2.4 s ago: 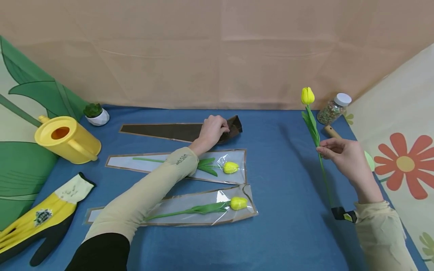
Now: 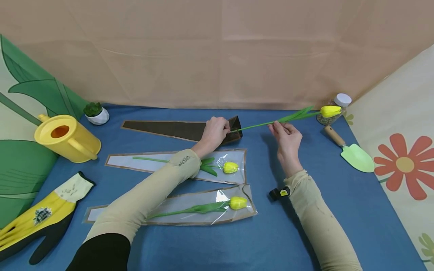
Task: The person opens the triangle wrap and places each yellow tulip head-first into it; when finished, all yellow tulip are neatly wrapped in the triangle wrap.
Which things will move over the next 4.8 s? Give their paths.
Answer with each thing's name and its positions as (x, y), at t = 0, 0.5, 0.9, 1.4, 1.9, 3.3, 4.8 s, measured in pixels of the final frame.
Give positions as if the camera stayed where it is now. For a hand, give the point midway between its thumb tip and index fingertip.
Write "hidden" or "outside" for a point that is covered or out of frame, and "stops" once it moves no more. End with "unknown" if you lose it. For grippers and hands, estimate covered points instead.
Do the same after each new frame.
yellow tulip: (279, 120) (273, 123) (264, 126) (255, 126) (246, 126) (236, 127) (228, 136)
right hand: (272, 122) (267, 124) (260, 127) (252, 127) (246, 126) (234, 129) (248, 136)

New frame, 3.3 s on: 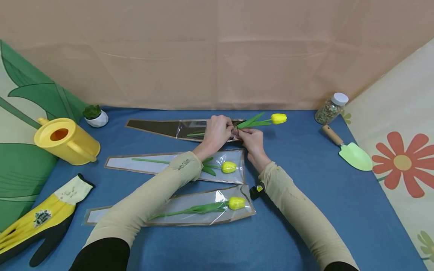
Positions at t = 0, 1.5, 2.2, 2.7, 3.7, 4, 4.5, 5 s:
yellow tulip: (234, 127) (226, 137) (226, 140) (226, 140) (230, 138) (230, 137) (222, 134) (214, 132)
right hand: (232, 130) (246, 136) (263, 143) (259, 145) (260, 136) (258, 135) (251, 130) (242, 130)

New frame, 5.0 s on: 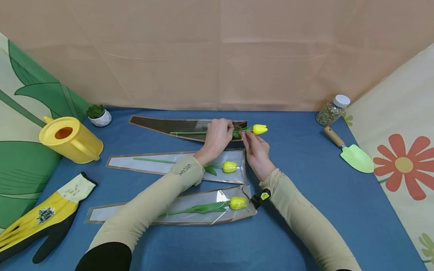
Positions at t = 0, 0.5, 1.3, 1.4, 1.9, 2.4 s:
yellow tulip: (216, 132) (209, 132) (205, 133) stops
right hand: (244, 130) (238, 131) (235, 133) (235, 133) (247, 131) (255, 135)

